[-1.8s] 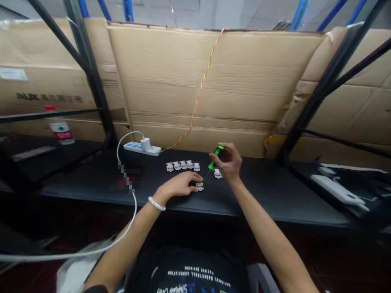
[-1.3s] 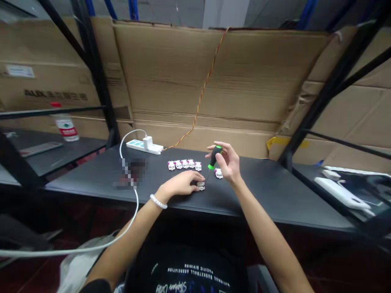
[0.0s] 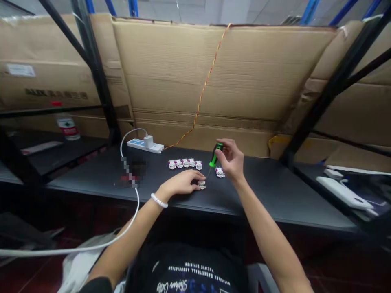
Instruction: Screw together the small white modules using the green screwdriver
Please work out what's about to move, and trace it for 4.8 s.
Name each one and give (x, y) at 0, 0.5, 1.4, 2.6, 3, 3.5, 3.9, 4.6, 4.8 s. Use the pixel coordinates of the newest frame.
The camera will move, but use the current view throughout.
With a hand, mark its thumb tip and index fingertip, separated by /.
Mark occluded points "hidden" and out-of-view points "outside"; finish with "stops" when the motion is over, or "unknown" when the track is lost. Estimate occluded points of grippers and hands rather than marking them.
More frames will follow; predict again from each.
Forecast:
right hand: (216, 151)/(216, 142) (218, 150)/(214, 141) (217, 152)/(215, 141) (223, 150)/(217, 137) (216, 152)/(216, 137) (224, 150)/(217, 140) (217, 154)/(215, 140) (220, 152)/(216, 138) (215, 153)/(216, 138)

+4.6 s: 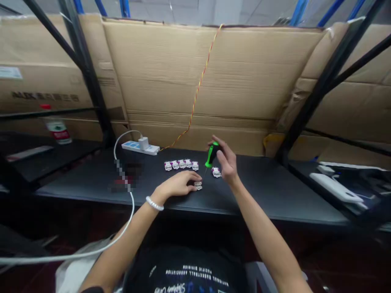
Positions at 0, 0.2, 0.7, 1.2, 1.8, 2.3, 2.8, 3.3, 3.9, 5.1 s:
green and black screwdriver: (210, 161) (210, 161) (210, 160) (210, 161) (211, 161) (211, 162) (211, 162) (211, 160) (216, 160) (221, 156)
left hand: (197, 189)/(203, 183) (197, 189)/(203, 183) (196, 189)/(203, 183) (197, 189)/(203, 183) (196, 189)/(203, 182) (197, 189)/(204, 183) (196, 189)/(204, 181) (200, 187)/(203, 186) (197, 184)/(198, 191) (200, 179)/(203, 184)
right hand: (215, 152)/(211, 138) (210, 154)/(211, 138) (217, 151)/(212, 137) (212, 153)/(211, 138) (212, 152)/(212, 137) (214, 151)/(214, 136) (212, 153)/(213, 138) (218, 151)/(216, 135) (225, 149)/(224, 134) (231, 147)/(232, 132)

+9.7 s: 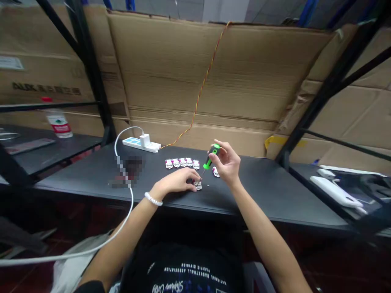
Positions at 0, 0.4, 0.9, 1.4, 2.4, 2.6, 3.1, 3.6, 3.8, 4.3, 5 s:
right hand: (209, 155)/(213, 142) (209, 156)/(213, 143) (209, 155)/(213, 142) (208, 157)/(209, 142) (207, 154)/(204, 144) (204, 155)/(205, 146) (205, 154)/(203, 143) (210, 150)/(203, 141) (207, 154)/(205, 144) (211, 150)/(205, 140) (211, 151)/(205, 139)

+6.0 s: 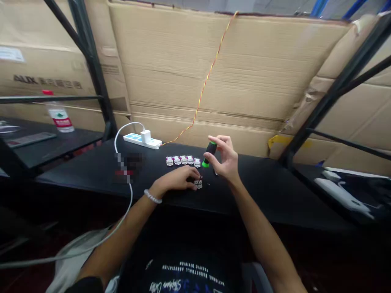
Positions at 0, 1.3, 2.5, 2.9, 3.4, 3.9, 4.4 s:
green and black screwdriver: (208, 160) (208, 159) (207, 157) (209, 157) (210, 157) (220, 154) (220, 155)
left hand: (197, 190)/(200, 186) (197, 190)/(200, 186) (197, 189)/(200, 186) (197, 189)/(200, 186) (197, 189)/(201, 185) (196, 188)/(204, 180) (196, 189)/(208, 183)
right hand: (207, 152)/(208, 136) (215, 148)/(213, 141) (211, 150)/(209, 136) (210, 149)/(210, 135) (211, 148)/(213, 133) (221, 144)/(225, 132) (220, 144)/(224, 133)

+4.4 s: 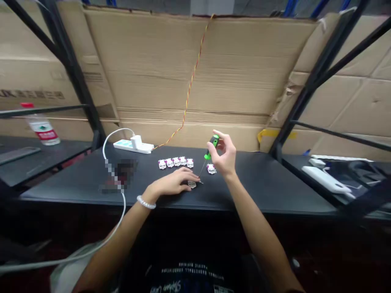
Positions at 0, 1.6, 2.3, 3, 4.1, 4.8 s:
green and black screwdriver: (210, 154) (224, 146) (224, 146) (223, 146) (202, 158) (204, 159)
small white module: (192, 183) (202, 171) stops
small white module: (190, 163) hidden hidden hidden (191, 184) (191, 184)
left hand: (191, 190)/(202, 183) (197, 176)/(203, 175) (199, 177)/(206, 176) (204, 174)/(210, 167) (190, 188)/(195, 183) (191, 189)/(196, 184)
right hand: (209, 143)/(212, 132) (226, 134)/(231, 126) (226, 134)/(231, 126) (225, 134)/(230, 126) (201, 152)/(202, 138) (201, 151)/(205, 137)

